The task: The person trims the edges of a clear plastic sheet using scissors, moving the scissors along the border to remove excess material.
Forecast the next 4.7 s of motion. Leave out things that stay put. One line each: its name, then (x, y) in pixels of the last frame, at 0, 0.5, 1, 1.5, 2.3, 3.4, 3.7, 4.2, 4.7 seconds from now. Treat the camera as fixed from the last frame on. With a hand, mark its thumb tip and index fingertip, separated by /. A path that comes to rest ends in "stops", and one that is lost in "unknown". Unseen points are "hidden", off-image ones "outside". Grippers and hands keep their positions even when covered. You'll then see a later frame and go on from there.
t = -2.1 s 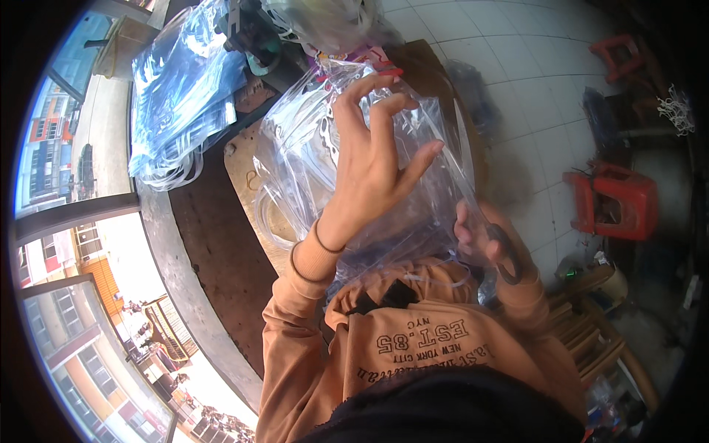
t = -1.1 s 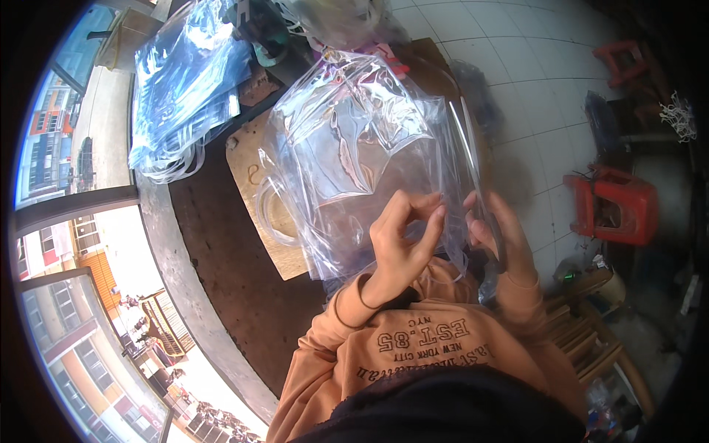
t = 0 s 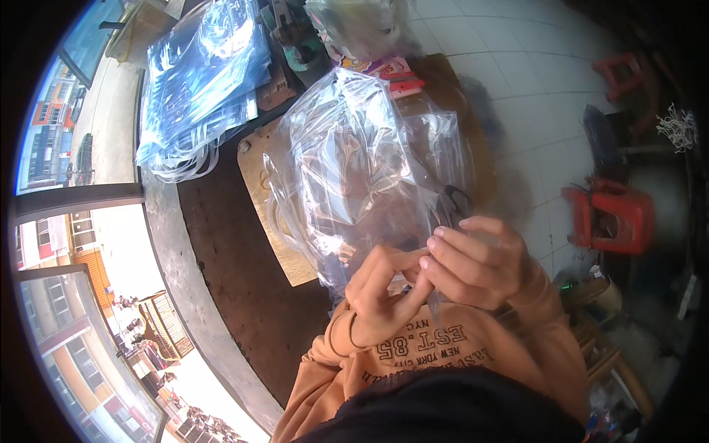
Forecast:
clear plastic bag with handles: (360, 186) (360, 186) (360, 183) (349, 195) (344, 198) (362, 187) (359, 189) (366, 155) (391, 197)
left hand: (424, 263)/(419, 257) (431, 270)/(424, 261) (400, 283)/(400, 277) (387, 295)/(383, 288) (380, 298)/(376, 292) outside unknown
right hand: (438, 268)/(430, 264) (433, 252)/(436, 240) (501, 148)/(511, 139) (438, 270)/(439, 244) (428, 249)/(434, 237) (441, 210)/(440, 193) (432, 226)/(423, 185) (478, 241)/(471, 225) (395, 266)/(383, 261)

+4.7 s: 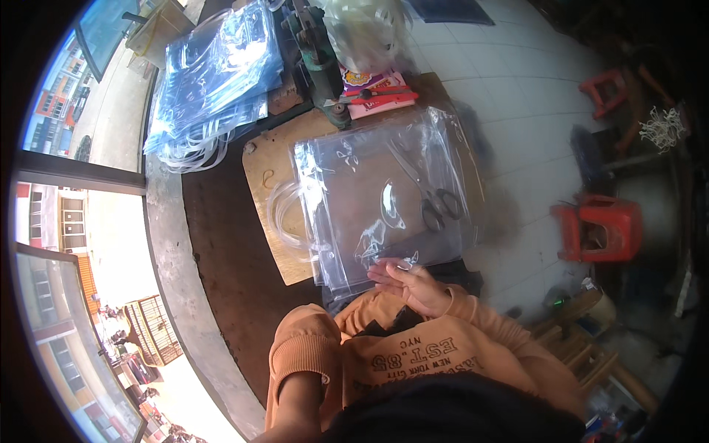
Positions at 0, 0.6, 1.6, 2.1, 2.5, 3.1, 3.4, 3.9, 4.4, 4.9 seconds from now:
black-handled scissors: (427, 192) (427, 192) (515, 178) (499, 192) (454, 214) (430, 198) (425, 201) (418, 201) (420, 198) (422, 193)
clear plastic bag with handles: (382, 199) (375, 191) (370, 209) stops
clear plastic bag with handles: (216, 72) (216, 72) (216, 72) (216, 72) (217, 62) (213, 64) (213, 64) (192, 61) (323, 152) (340, 180)
right hand: (387, 267)/(374, 264) (475, 201)/(486, 183) (514, 201)/(521, 196) (496, 212)/(500, 204) (460, 232)/(462, 222) (430, 223)/(442, 205) (421, 230)/(434, 207) (419, 227)/(432, 207) (413, 218)/(415, 203) (436, 205)/(427, 212)

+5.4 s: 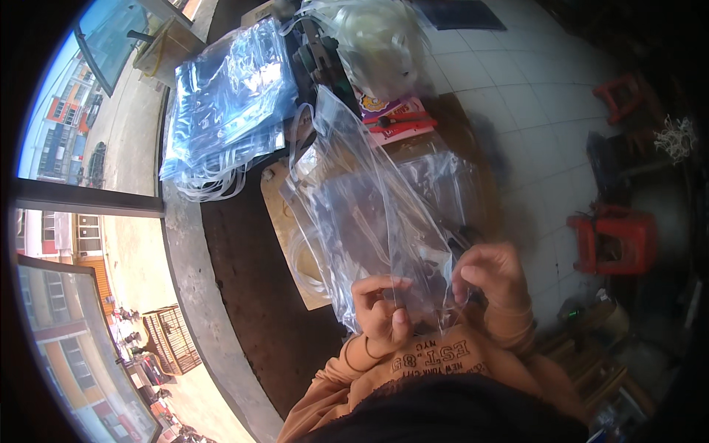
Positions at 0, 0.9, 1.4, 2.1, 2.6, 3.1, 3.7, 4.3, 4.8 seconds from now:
clear plastic bag with handles: (371, 227) (370, 251) (371, 249) (374, 246) stops
left hand: (399, 310)/(400, 307) (446, 334)/(441, 318) (446, 334)/(440, 318) (438, 336)/(438, 316) (436, 337)/(431, 327) (434, 340)/(430, 328) (418, 331)/(432, 316) (415, 336)/(424, 333) (411, 335)/(429, 333)
right hand: (464, 268)/(456, 277) (453, 316)/(447, 301) (452, 316)/(453, 301) (446, 321)/(472, 304) (443, 323)/(472, 304) (441, 325)/(469, 307) (445, 320)/(472, 305) (446, 324)/(476, 310) (439, 330)/(466, 316)

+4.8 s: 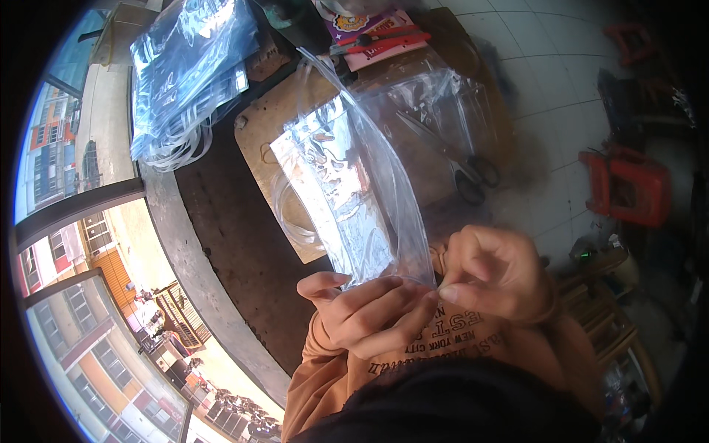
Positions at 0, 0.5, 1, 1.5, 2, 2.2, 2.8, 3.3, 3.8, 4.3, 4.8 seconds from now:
clear plastic bag with handles: (357, 188) (359, 181) (356, 183) (346, 185) (305, 269) (321, 302) (404, 171) (396, 172) (388, 173) (383, 167) (394, 170)
left hand: (414, 298)/(434, 300) (424, 271)/(436, 254) (441, 244)/(420, 214) (414, 242)/(418, 227) (261, 394)/(238, 391) (224, 427)/(178, 422) (303, 114)/(313, 88) (516, 219)/(527, 172) (539, 214)/(536, 185) (512, 223)/(493, 199) (512, 248)/(507, 240)
right hand: (447, 296)/(481, 279) (452, 274)/(450, 277) (465, 183)/(465, 163) (435, 104)/(422, 83) (395, 119)/(380, 59) (433, 170)/(420, 77) (494, 152)/(511, 133) (532, 196)/(540, 185) (544, 204)/(532, 199) (528, 220)/(525, 221) (506, 219)/(487, 199)

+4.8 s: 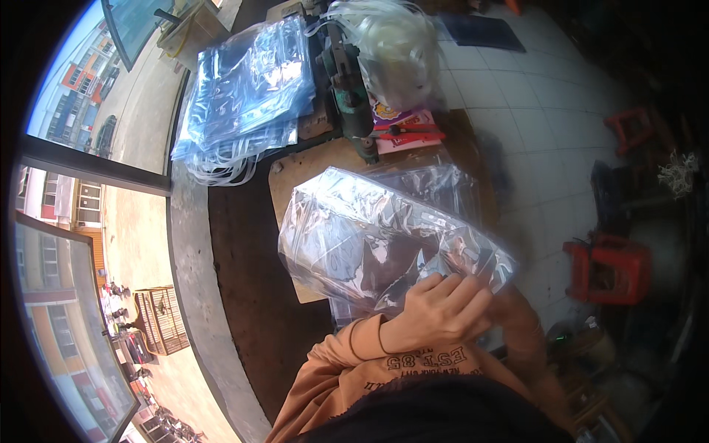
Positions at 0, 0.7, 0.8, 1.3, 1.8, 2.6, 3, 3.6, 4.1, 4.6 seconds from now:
clear plastic bag with handles: (390, 241) (392, 252) (400, 249) (469, 235) (470, 244) (481, 242) (481, 239) (495, 238) (508, 224) (503, 243)
left hand: (473, 306)/(468, 297) (487, 341)/(487, 333) (492, 347)/(495, 340) (499, 369)/(503, 363) (463, 249)/(434, 174) (501, 284)/(492, 238) (508, 289)/(496, 226) (461, 243)/(460, 205) (422, 250)/(413, 173) (471, 289)/(466, 179)
right hand: (472, 288)/(459, 272) (447, 309)/(447, 281) (438, 311)/(429, 283) (431, 162)/(406, 156) (444, 277)/(422, 247) (494, 280)/(448, 259) (510, 262)/(466, 250) (519, 218)/(468, 228) (611, 207)/(610, 185) (489, 255)/(464, 229)

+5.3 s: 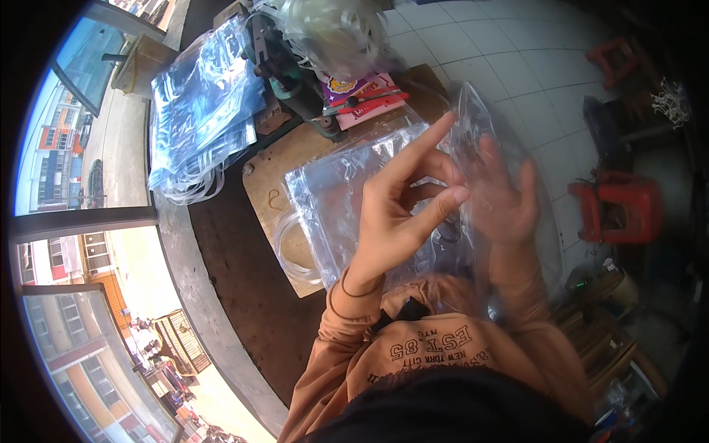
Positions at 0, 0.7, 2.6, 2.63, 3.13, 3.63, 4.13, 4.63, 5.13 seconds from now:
clear plastic bag with handles: (498, 194) (472, 167) hidden hidden hidden hidden hidden hidden hidden
clear plastic bag with handles: (206, 97) (206, 97) (204, 98) (204, 96) (204, 90) (190, 108) (147, 242) (309, 240) (304, 253)
left hand: (468, 197)/(444, 120) (371, 162)/(372, 125) (241, 89)/(233, 91) (241, 88)/(234, 90) (220, 92)/(221, 97) (174, 121)/(177, 124) (298, 272)/(281, 266) (429, 312)/(403, 299) (424, 302)/(413, 283)
right hand: (539, 160)/(475, 135) (426, 214)/(421, 167) unknown

